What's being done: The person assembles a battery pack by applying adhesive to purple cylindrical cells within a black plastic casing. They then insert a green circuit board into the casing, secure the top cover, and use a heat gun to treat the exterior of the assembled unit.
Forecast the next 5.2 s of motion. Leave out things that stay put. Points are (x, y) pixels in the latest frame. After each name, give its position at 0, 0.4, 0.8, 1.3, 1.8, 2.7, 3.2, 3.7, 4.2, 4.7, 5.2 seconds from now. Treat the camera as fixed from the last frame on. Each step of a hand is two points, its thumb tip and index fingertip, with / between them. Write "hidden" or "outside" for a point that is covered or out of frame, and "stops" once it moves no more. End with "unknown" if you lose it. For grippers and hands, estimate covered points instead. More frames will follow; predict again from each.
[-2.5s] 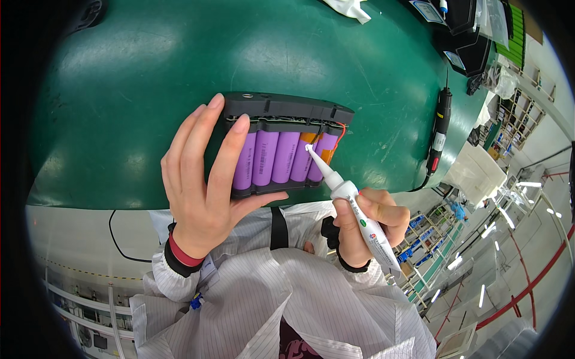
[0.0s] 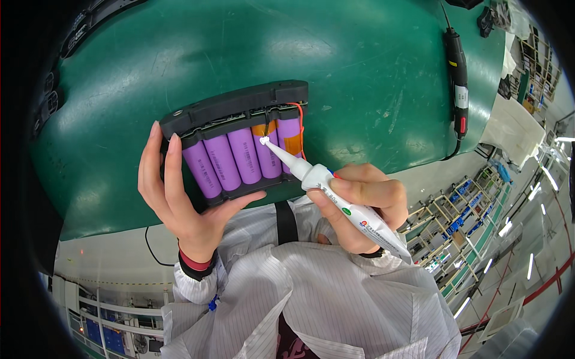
purple battery pack with black cover: (238, 145) (238, 145) (238, 146) (237, 146) (239, 146) (242, 142) (242, 137) (240, 112) (239, 125) hidden hidden
white adhesive tube: (341, 203) (341, 202) (343, 202) (342, 201) (343, 201) (398, 181) (380, 32) (389, 31) stops
right hand: (299, 198)/(336, 184) (299, 198)/(336, 182) (300, 197)/(337, 181) (299, 198)/(336, 183) (300, 197)/(339, 179) (378, 195)/(393, 159) (401, 57)/(375, 28) (287, 63)/(290, 54) (270, 97)/(283, 80) (409, 157)/(402, 145) (364, 117)/(365, 102)

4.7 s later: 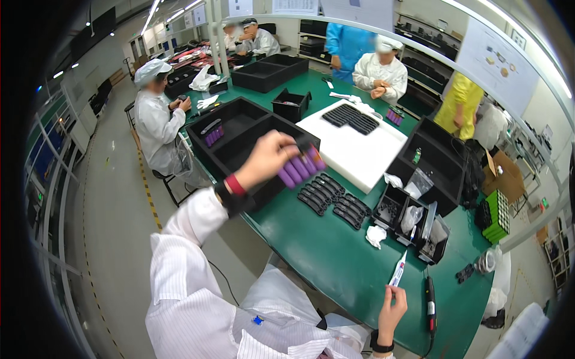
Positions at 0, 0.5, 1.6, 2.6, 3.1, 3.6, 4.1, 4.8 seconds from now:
purple battery pack with black cover: (300, 163) (228, 114) (236, 119) stops
purple battery pack with green circuit board: (417, 155) (417, 155) (417, 155) (417, 155) (417, 155) (415, 152) (433, 150) (338, 302)
left hand: (294, 151)/(292, 145) (231, 106)/(225, 104) (224, 113)/(223, 114) (308, 247)/(311, 234) (308, 244)/(310, 233) (306, 248)/(308, 236) (307, 244)/(309, 232) (341, 304)/(351, 292)
right hand: (389, 290)/(388, 289) (380, 295)/(382, 295) (380, 299)/(382, 302) (371, 308)/(374, 306) (416, 170)/(418, 170) (409, 155)/(414, 159) (437, 155)/(438, 158) (347, 315)/(360, 295)

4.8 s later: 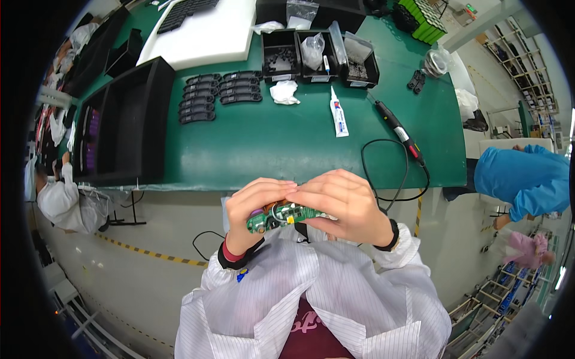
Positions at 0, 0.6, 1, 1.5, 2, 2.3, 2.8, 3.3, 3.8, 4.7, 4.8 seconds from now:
purple battery pack with green circuit board: (283, 214) (283, 228) (285, 229) (286, 224) (289, 214) (286, 199) (283, 182) (279, 190) (280, 194) (295, 189) (294, 189)
left hand: (293, 207)/(290, 188) (287, 229)/(289, 205) (291, 230)/(293, 206) (292, 224)/(293, 201) (291, 211)/(294, 191) (285, 198)/(283, 181) (288, 190)/(280, 173) (289, 194)/(282, 177) (285, 195)/(284, 174) stops
right hand: (306, 219)/(299, 191) (304, 239)/(308, 222) (309, 240)/(312, 229) (307, 233)/(310, 215) (308, 225)/(313, 202) (350, 159)/(361, 135) (343, 160)/(347, 149) (287, 201)/(280, 195) (289, 207)/(279, 199) (280, 209)/(283, 209) (281, 210)/(285, 208)

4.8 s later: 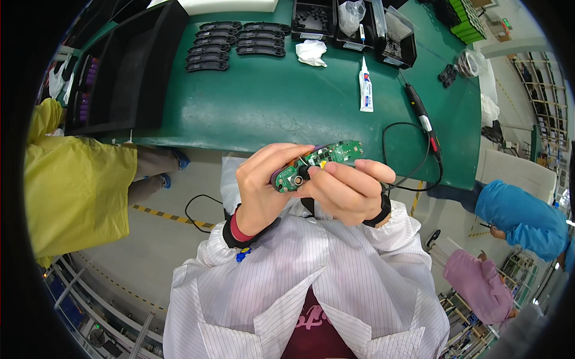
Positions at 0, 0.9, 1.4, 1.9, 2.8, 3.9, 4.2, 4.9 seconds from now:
purple battery pack with green circuit board: (314, 163) (323, 168) (320, 161) (316, 152) (313, 152) (369, 117) (371, 119) (370, 125)
curved black plastic cover: (261, 51) (261, 51) (261, 51) (261, 51) (261, 51) (261, 51) (267, 54) (276, 90)
left hand: (302, 170)/(309, 147) (312, 174)/(320, 154) (311, 173)/(311, 151) (305, 165)/(303, 145) (315, 161)/(305, 142) (249, 66)/(246, 47) (248, 63)/(250, 47) (259, 100)/(261, 83)
right hand: (296, 186)/(302, 186) (314, 190)/(316, 184) (315, 184)/(311, 174) (313, 178)/(303, 174) (327, 175)/(339, 164) (381, 130)/(375, 118) (386, 132)/(381, 119) (385, 137)/(382, 122)

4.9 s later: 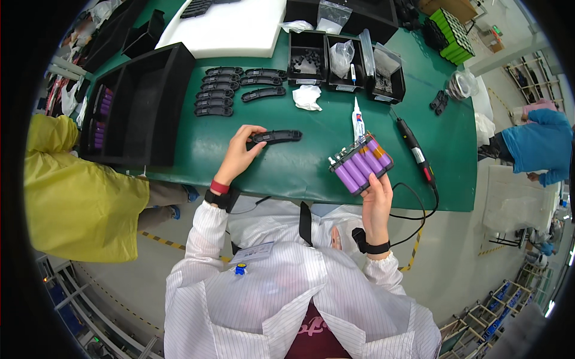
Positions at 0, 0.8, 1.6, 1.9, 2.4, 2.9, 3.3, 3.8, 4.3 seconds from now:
purple battery pack with green circuit board: (361, 164) (355, 177) (324, 200) (323, 200) (322, 207) (325, 193) (304, 173) (271, 211) (270, 240)
curved black plastic cover: (275, 136) (280, 191) (285, 199) (281, 197) (272, 198) (290, 192) (274, 153) (274, 175) (286, 206)
left hand: (261, 145)/(262, 129) (268, 172)/(283, 152) (291, 203)/(295, 181) (296, 205)/(295, 179) (299, 207)/(298, 182) (301, 197)/(303, 179) (307, 209)/(281, 153) (271, 257)/(250, 164) (253, 260)/(245, 186)
right hand: (375, 175)/(373, 160) (371, 185)/(368, 160) (344, 215)/(348, 194) (350, 217)/(351, 196) (357, 224)/(343, 200) (340, 206)/(344, 183) (318, 202)/(323, 178) (290, 241)/(322, 173) (296, 265)/(327, 198)

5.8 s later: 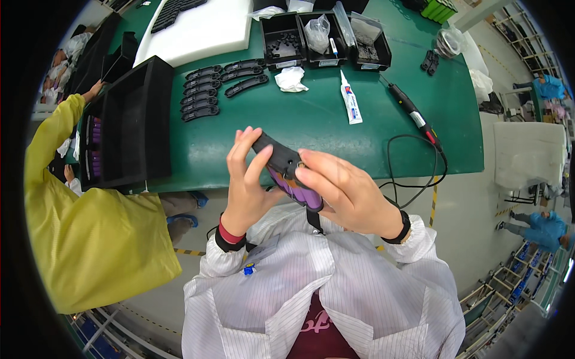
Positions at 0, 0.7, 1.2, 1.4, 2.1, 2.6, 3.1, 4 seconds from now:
purple battery pack with green circuit board: (293, 181) (292, 183) (272, 248) (277, 251) (285, 257) (287, 252) (287, 252) (286, 171)
curved black plastic cover: (281, 159) (284, 170) (259, 231) (269, 240) (283, 253) (285, 248) (284, 248) (283, 147)
left hand: (288, 177)/(270, 142) (291, 177)/(282, 164) (305, 263)/(230, 227) (297, 266)/(249, 242) (299, 267)/(276, 252) (282, 264)/(278, 225) (301, 258)/(277, 248) (293, 196)/(272, 155)
right hand: (316, 193)/(304, 166) (311, 205)/(298, 199) (311, 233)/(316, 176) (310, 241)/(315, 196) (311, 237)/(319, 259) (312, 235)/(318, 256) (309, 237)/(318, 254) (311, 197)/(315, 142)

